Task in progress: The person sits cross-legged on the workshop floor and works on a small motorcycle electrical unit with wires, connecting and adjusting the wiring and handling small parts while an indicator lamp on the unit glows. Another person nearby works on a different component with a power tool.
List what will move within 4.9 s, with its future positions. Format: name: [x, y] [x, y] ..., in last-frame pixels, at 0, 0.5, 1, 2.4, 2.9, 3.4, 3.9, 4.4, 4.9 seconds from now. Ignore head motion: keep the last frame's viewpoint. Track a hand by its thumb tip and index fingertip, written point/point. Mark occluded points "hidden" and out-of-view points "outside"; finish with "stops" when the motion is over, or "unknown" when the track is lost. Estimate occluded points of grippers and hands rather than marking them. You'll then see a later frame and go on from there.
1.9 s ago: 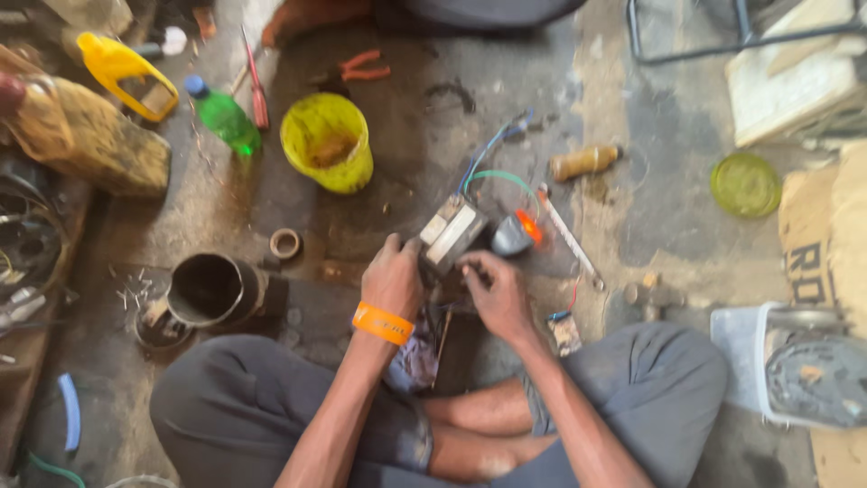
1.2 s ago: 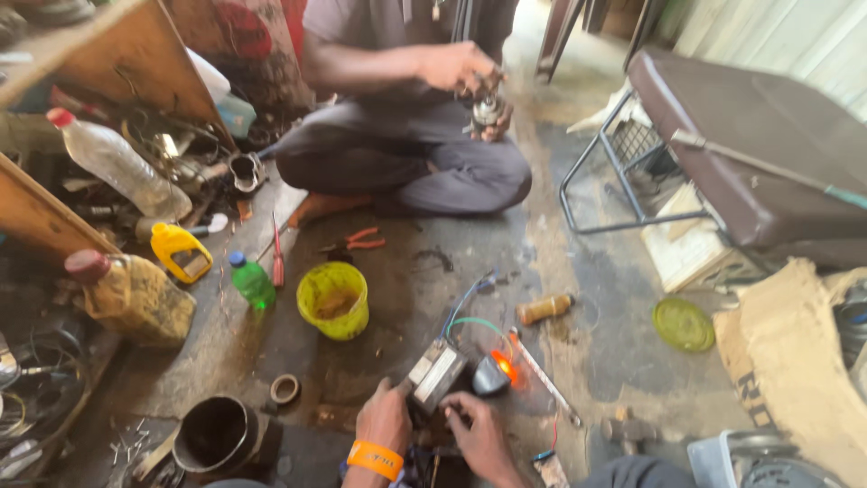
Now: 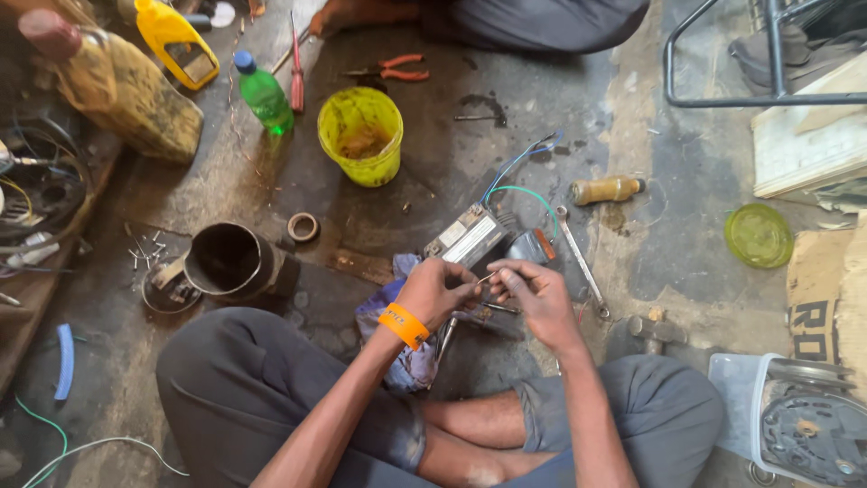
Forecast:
left hand: [478, 290]/[477, 292] [479, 300]/[468, 291] [470, 296]/[468, 289] [463, 284]/[460, 274] [482, 284]/[489, 288] [480, 279]/[471, 280] [494, 284]/[487, 288] [496, 292]/[492, 296] [488, 288]/[479, 293]
right hand: [505, 275]/[492, 269] [492, 283]/[488, 290] [481, 281]/[482, 290] [485, 261]/[480, 274] [490, 279]/[485, 276] [483, 265]/[482, 272] [499, 269]/[487, 273] [496, 275]/[487, 279] [487, 271]/[480, 279]

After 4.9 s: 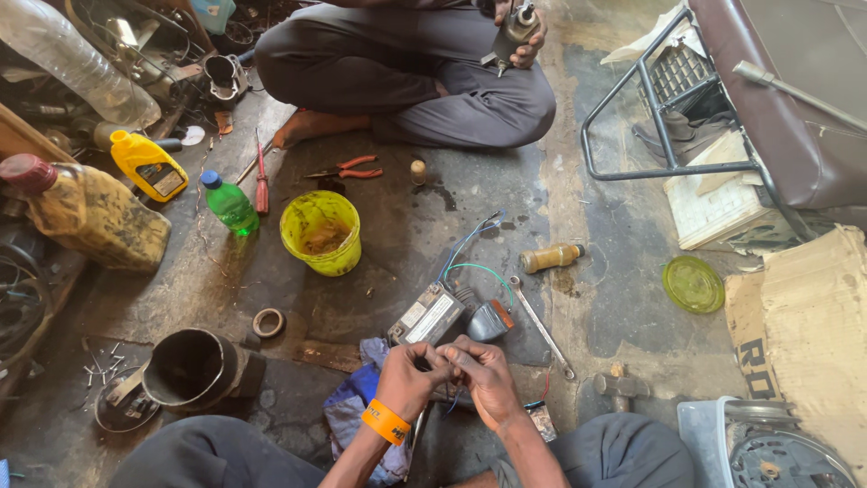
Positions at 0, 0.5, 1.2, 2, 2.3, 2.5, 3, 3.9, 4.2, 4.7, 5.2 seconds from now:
left hand: [453, 369]/[445, 374] [445, 361]/[446, 358] [447, 365]/[444, 370] [444, 368]/[447, 363] [443, 368]/[440, 360] [443, 369]/[438, 340] [443, 366]/[443, 341] [447, 371]/[428, 358] [448, 370]/[432, 359] stops
right hand: [450, 352]/[445, 361] [458, 347]/[458, 349] [461, 343]/[447, 344] [453, 344]/[441, 346] [453, 347]/[441, 348] [451, 350]/[439, 348] [453, 354]/[443, 356] stops

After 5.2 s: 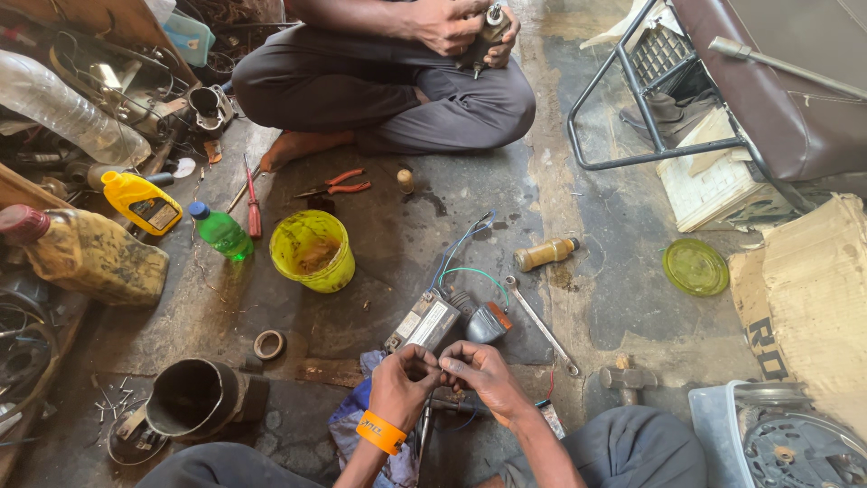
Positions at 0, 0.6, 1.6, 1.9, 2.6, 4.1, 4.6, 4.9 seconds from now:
thin dark blue wire: [439, 366] [430, 367] [448, 387] [440, 392] [441, 396] [433, 400] stops
left hand: [438, 374]/[432, 368] [438, 373]/[430, 359] [392, 343]/[383, 330] [388, 352]/[392, 346] [388, 365]/[397, 356] [384, 359]/[393, 344] stops
right hand: [445, 361]/[442, 368] [441, 369]/[433, 372] [481, 339]/[475, 340] [473, 343]/[468, 344] [469, 346]/[463, 349] [460, 355]/[452, 357] stops

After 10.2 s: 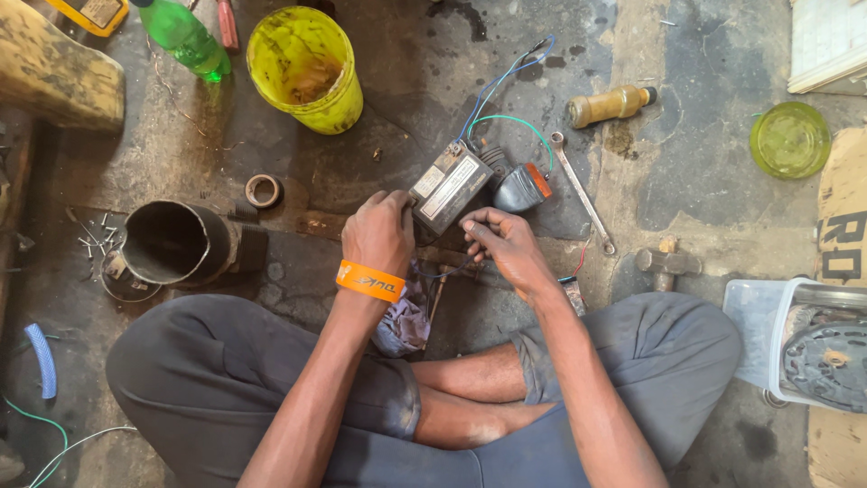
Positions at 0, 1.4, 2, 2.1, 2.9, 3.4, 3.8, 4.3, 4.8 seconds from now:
thin dark blue wire: [442, 260] [442, 263] [439, 261] [440, 260] [431, 248] [430, 251] [433, 247] [427, 247] [424, 245]
left hand: [406, 207]/[407, 199] [395, 217]/[404, 175] [410, 199]/[413, 179] [409, 196]/[409, 179] [401, 199]/[401, 194] [403, 205]/[402, 200] [406, 211]/[404, 188] [399, 201]/[400, 192] [388, 196]/[390, 182]

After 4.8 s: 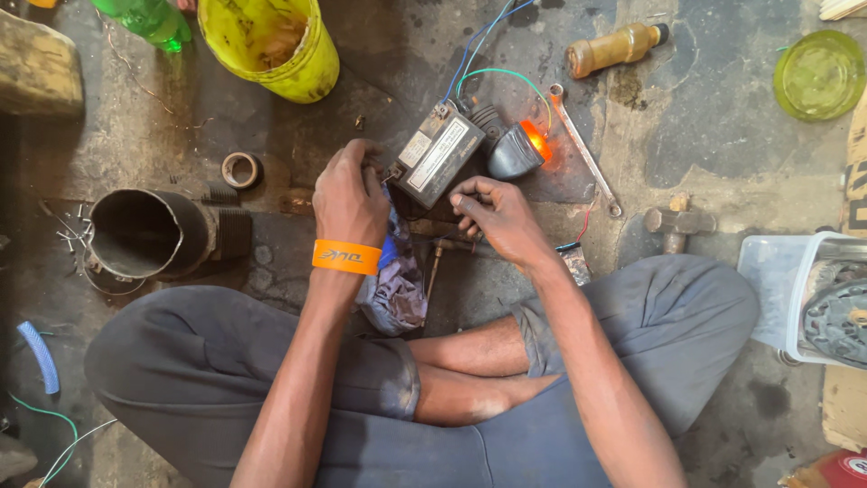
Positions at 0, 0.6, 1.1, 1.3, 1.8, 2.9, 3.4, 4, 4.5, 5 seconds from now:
thin dark blue wire: [416, 217] [419, 219] [425, 222] [425, 221] [426, 220] [425, 222] [429, 236] [428, 237] [429, 222] [430, 218]
left hand: [372, 167]/[373, 151] [380, 175]/[381, 163] [391, 175]/[384, 161] [393, 177]/[387, 165] [388, 183]/[388, 165] [383, 182]/[391, 174] [388, 188]/[399, 177] [383, 173]/[387, 163] [387, 177]/[395, 155] [388, 182]/[403, 167]

